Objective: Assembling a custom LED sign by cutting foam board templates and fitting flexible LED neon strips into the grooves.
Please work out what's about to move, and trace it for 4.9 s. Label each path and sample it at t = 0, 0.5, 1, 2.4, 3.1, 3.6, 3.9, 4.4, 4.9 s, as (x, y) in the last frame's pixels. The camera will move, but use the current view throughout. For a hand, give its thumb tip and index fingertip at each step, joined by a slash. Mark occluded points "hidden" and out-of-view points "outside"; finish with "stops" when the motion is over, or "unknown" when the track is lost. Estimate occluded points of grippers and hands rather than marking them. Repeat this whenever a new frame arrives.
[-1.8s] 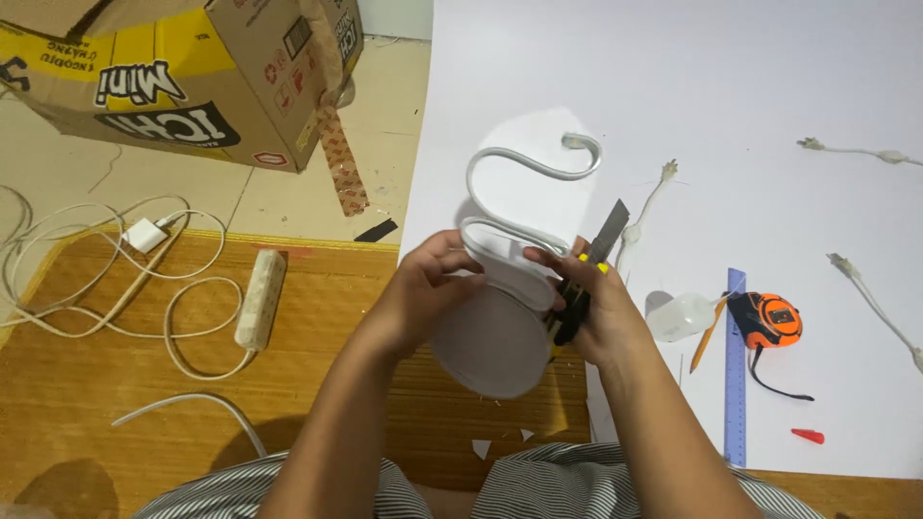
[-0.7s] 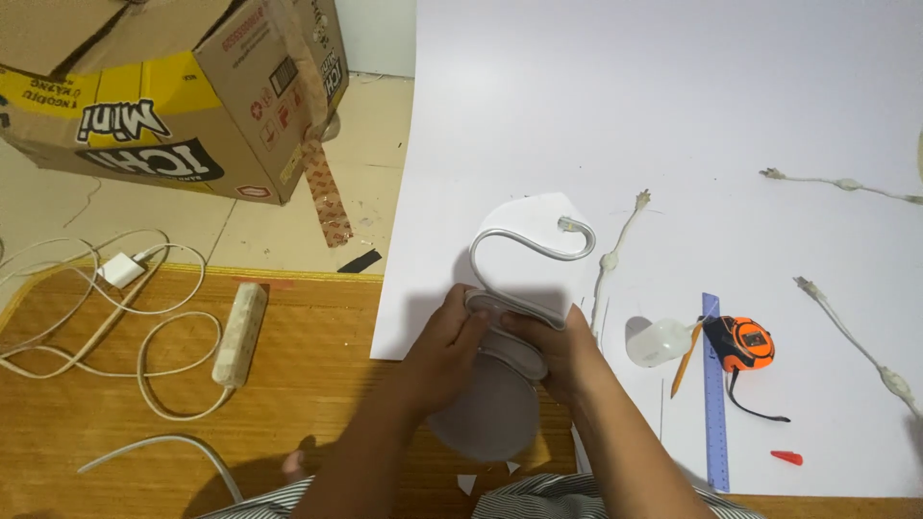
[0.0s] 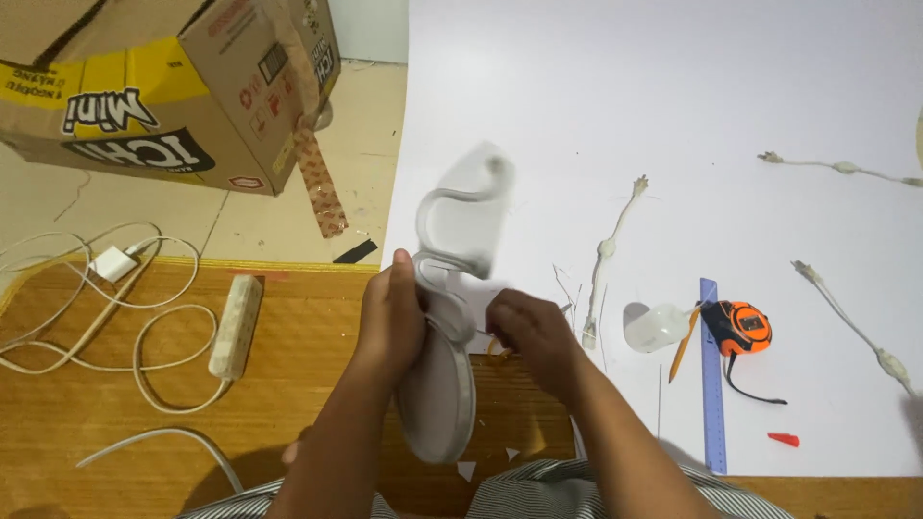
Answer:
white foam board sign with LED neon strip: (453, 300) (469, 312) (485, 313) (520, 341) (526, 335) (536, 336) (547, 341) stops
left hand: (392, 255)/(432, 293) (427, 265)/(447, 304) (438, 264)/(465, 278) (478, 281)/(496, 279) (482, 277)/(500, 278) (497, 283)/(509, 278) (495, 285)/(519, 284) (505, 306)/(528, 283) (523, 324)/(524, 285)
right hand: (501, 305)/(487, 329) (500, 311)/(488, 347) (510, 315)/(483, 315) (500, 302)/(496, 322) (524, 343)/(521, 354) (528, 348)/(526, 356) (531, 349)/(529, 357) (537, 355)/(535, 359) (506, 319)/(502, 323)

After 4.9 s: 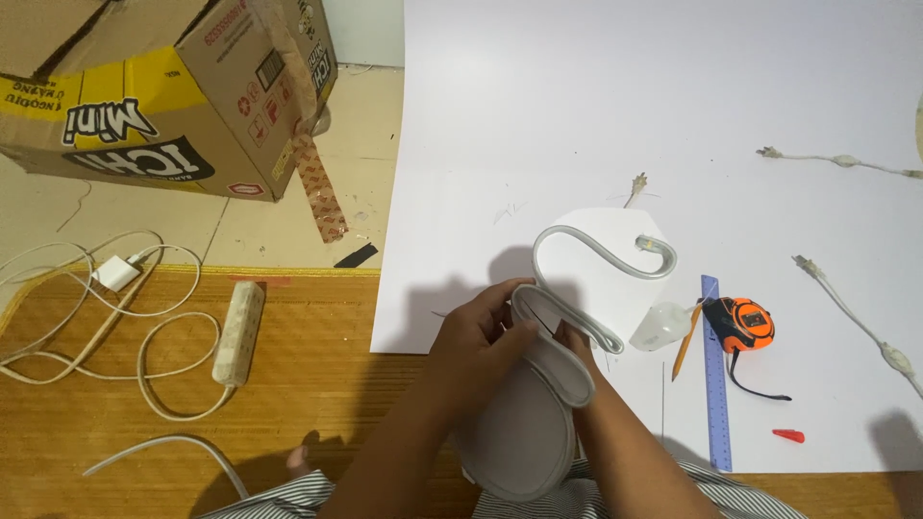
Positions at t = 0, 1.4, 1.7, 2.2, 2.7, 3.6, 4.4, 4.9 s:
white foam board sign with LED neon strip: (557, 343) (508, 306) (526, 311) (528, 322) (552, 343) (524, 236) (447, 245) (420, 262)
left hand: (528, 324)/(529, 286) (471, 283)/(473, 261) (485, 292)/(492, 263) (478, 296)/(491, 264) (506, 317)/(524, 289) (396, 257)/(364, 256) (375, 265)/(401, 258) (368, 264)/(409, 256)
right hand: (510, 320)/(506, 323) (536, 327)/(522, 287) (520, 316)/(516, 292) (515, 289)/(515, 309) (551, 311)/(573, 295) (593, 253)/(585, 259) (545, 274)/(553, 282) (530, 282)/(524, 284)

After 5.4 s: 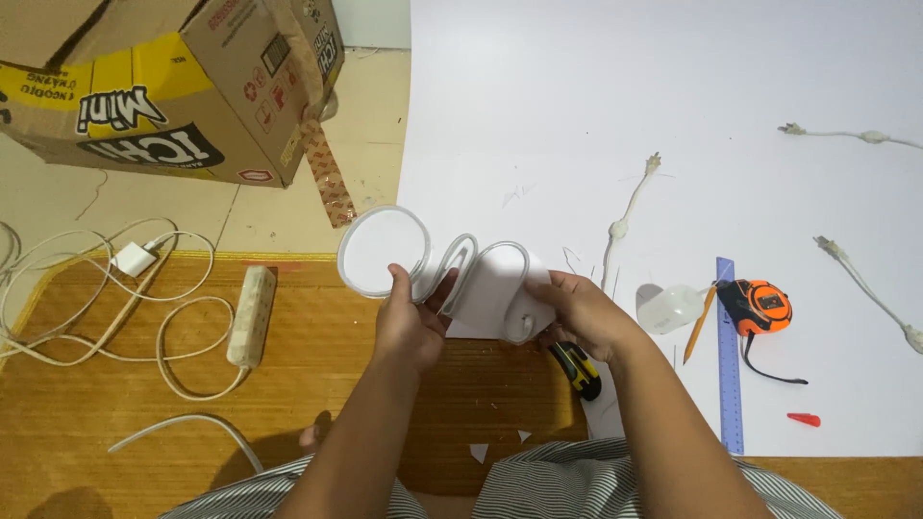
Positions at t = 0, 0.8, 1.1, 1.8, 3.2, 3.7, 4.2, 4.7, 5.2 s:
white foam board sign with LED neon strip: (450, 274) (454, 266) (453, 261) (442, 281) (520, 250) stops
white power strip: (252, 316) (252, 316) (252, 316) (246, 308) (300, 322) stops
short white LED power cord with plug: (619, 229) (619, 229) (619, 229) (619, 229) (619, 229) (617, 225) (599, 200) (382, 278) (362, 293)
left hand: (384, 268)/(424, 270) (455, 297)/(438, 308) (489, 309)/(469, 301) (265, 315)/(215, 317) (516, 341)/(499, 317) (496, 310)/(481, 299) (491, 297)/(484, 294) (463, 292)/(466, 293) (457, 292)/(458, 296)
right hand: (535, 289)/(525, 294) (527, 317)/(523, 303) (519, 309)/(516, 314) (486, 345)/(487, 341) (589, 287)/(600, 291) (586, 306)/(597, 309) (586, 249)/(585, 234) (483, 313)/(477, 299) (552, 274)/(570, 261)

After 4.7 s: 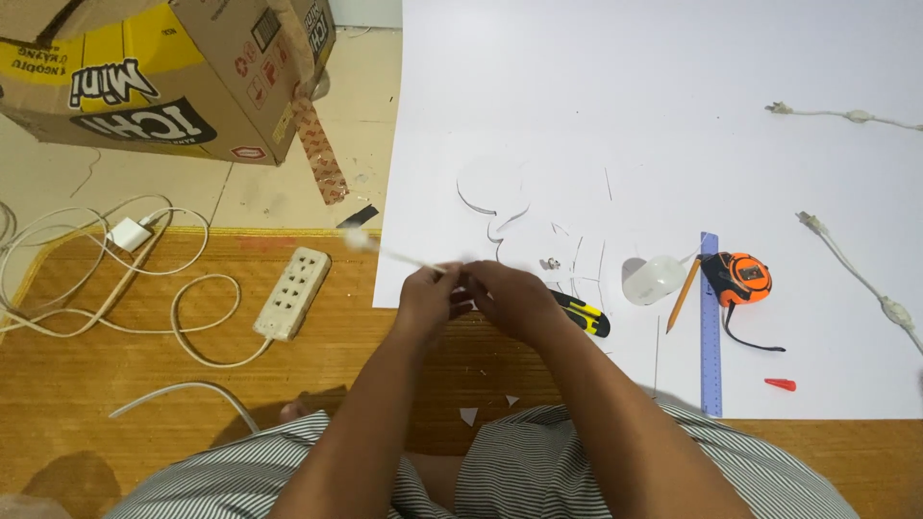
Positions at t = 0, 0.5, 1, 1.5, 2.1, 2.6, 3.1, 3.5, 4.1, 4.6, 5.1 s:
white foam board sign with LED neon strip: (509, 223) (509, 223) (514, 226) (509, 210) (508, 226) (510, 242) (508, 239) (508, 238) (513, 240) (506, 237) (516, 247)
short white LED power cord with plug: (368, 242) (349, 258) (379, 234) (379, 240) (375, 243) (366, 240) (367, 237) (373, 235) stops
right hand: (475, 288)/(469, 274) (543, 249)/(561, 237) (561, 268)/(563, 271) (557, 257)/(546, 253) (519, 253)/(505, 250) (501, 285)/(490, 284) (496, 286)/(502, 277) (497, 285)/(514, 271) (496, 292)/(508, 289) (495, 286)/(495, 256) (498, 294)/(496, 293)

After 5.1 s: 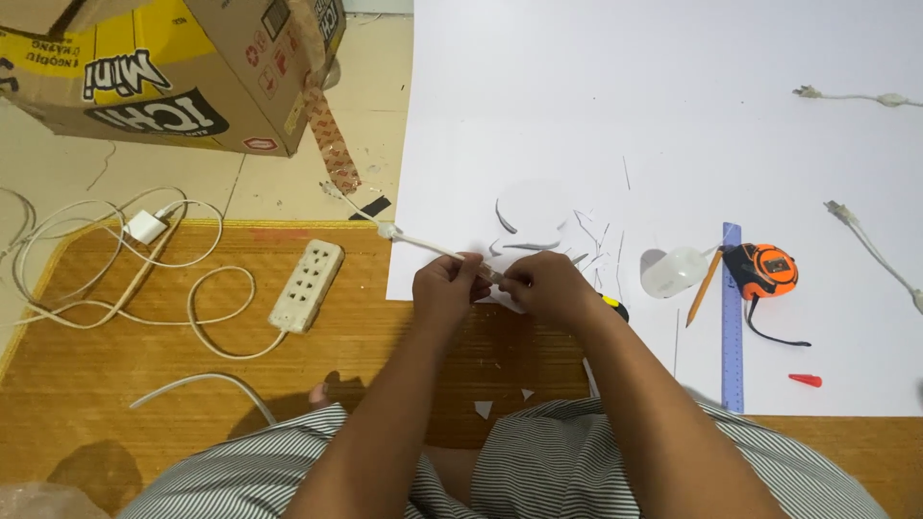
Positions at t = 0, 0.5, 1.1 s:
right hand: (510, 289)/(508, 288) (510, 285)/(510, 286) (501, 287)/(500, 262)

